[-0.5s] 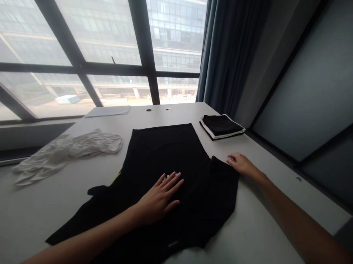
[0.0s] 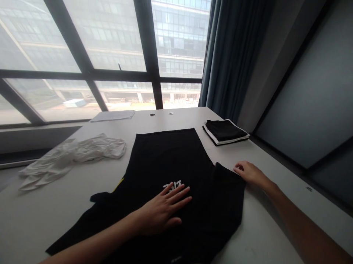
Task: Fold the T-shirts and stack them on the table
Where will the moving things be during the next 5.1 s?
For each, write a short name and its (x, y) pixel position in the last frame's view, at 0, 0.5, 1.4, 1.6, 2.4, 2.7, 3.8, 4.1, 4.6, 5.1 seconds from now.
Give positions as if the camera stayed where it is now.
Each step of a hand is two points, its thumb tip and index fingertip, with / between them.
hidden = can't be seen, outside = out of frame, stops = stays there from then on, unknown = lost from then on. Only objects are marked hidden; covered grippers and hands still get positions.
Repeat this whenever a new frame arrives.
black T-shirt with white LIFE lettering and yellow graphic: (170, 183) (169, 177) (171, 176) (172, 176) (171, 177) (171, 179) (172, 181) stops
left hand: (181, 222)/(192, 198) (213, 177)/(217, 177) (200, 161)/(211, 167) (205, 167)/(206, 163) (206, 180)/(207, 163) (203, 184)/(208, 171) (220, 228)/(230, 202) (221, 221)/(230, 199) (211, 191)/(213, 174) (215, 207)/(222, 186)
right hand: (233, 168)/(234, 170) (234, 171)/(238, 174) (223, 169)/(216, 166) (218, 173)/(210, 173) (212, 165)/(207, 163) (210, 165)/(207, 164) (208, 165)/(209, 166) (209, 162)/(212, 164) (209, 163)/(205, 159) (210, 162)/(206, 158)

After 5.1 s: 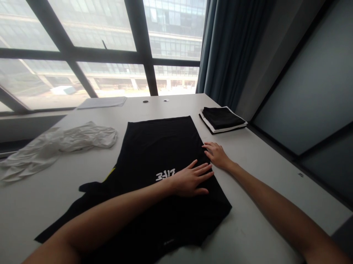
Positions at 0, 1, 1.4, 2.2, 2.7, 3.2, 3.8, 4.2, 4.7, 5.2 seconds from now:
black T-shirt with white LIFE lettering and yellow graphic: (164, 171) (164, 171) (164, 171) (164, 171) (164, 171) (164, 171) (164, 171) (164, 171) (164, 171) (166, 179)
left hand: (208, 194)/(216, 175) (212, 243)/(236, 226) (213, 192)/(219, 176) (204, 178)/(204, 160) (205, 178)/(204, 160) (204, 178)/(203, 160) (200, 180)/(202, 162) (139, 205)/(153, 189) (69, 220)/(59, 208) (55, 225)/(49, 233)
right hand: (206, 151)/(202, 147) (206, 151)/(201, 147) (205, 151)/(202, 148) (205, 152)/(199, 146) (201, 159)/(193, 150) (201, 160)/(194, 151) (200, 161)/(194, 152) (202, 160)/(195, 150) (148, 185)/(134, 179) (109, 240)/(99, 236)

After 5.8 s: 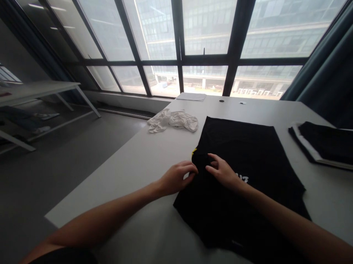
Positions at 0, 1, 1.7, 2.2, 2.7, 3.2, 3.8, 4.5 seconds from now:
left hand: (195, 175)/(200, 177) (194, 157)/(197, 152) (197, 171)/(204, 162) (199, 177)/(203, 163) (203, 174)/(207, 160) (208, 173)/(211, 159) (211, 170)/(212, 153) (213, 177)/(215, 159)
right hand: (206, 166)/(207, 154) (186, 203)/(186, 201) (207, 165)/(205, 158) (209, 164)/(204, 154) (207, 192)/(201, 173) (277, 176)/(267, 164) (271, 184)/(271, 169) (274, 184)/(275, 170)

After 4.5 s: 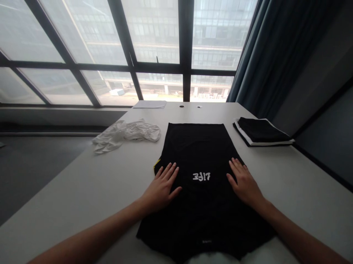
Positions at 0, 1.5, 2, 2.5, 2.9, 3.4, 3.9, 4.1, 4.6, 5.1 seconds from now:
left hand: (180, 186)/(180, 166) (175, 183)/(178, 168) (176, 180)/(174, 162) (180, 188)/(180, 167) (181, 190)/(180, 169) (181, 190)/(183, 168) (175, 179)/(174, 163) (175, 180)/(173, 164) (175, 186)/(182, 170) outside/(165, 239)
right hand: (229, 173)/(229, 161) (227, 175)/(226, 164) (227, 175)/(227, 163) (228, 174)/(228, 163) (228, 175)/(228, 164) (228, 175)/(228, 164) (229, 176)/(228, 164) (227, 177)/(227, 165) (231, 182)/(224, 170) (259, 246)/(251, 233)

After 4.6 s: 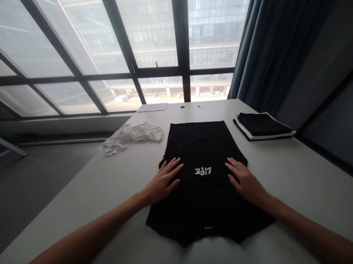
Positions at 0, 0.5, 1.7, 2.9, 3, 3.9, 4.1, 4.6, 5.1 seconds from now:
black T-shirt with white LIFE lettering and yellow graphic: (203, 171) (203, 172) (203, 173) (200, 148) stops
left hand: (178, 181)/(184, 166) (162, 259)/(170, 225) (150, 224)/(163, 223) (170, 145)/(170, 143) (171, 143)/(170, 141) (172, 145)/(172, 141) (172, 145)/(172, 141) (180, 151)/(184, 144) (183, 144)/(185, 141)
right hand: (231, 176)/(225, 165) (258, 232)/(250, 220) unknown

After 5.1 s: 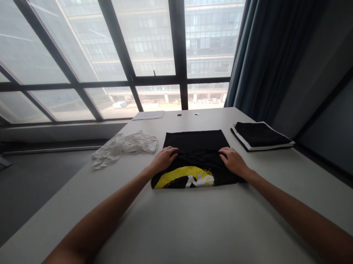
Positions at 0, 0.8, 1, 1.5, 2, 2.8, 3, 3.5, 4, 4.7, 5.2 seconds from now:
left hand: (179, 157)/(181, 152) (195, 170)/(196, 159) (195, 171)/(196, 158) (188, 164)/(189, 155) (172, 153)/(173, 150) (174, 155)/(175, 151) (188, 163)/(188, 154) (186, 163)/(183, 153) (186, 163)/(184, 153) (201, 179)/(202, 165) (193, 172)/(194, 160)
right hand: (221, 156)/(218, 154) (197, 163)/(197, 154) (203, 164)/(203, 155) (213, 158)/(211, 150) (216, 155)/(215, 150) (225, 150)/(224, 149) (212, 156)/(211, 150) (216, 158)/(218, 151) (204, 168)/(204, 157) (209, 165)/(209, 157) (212, 162)/(212, 155)

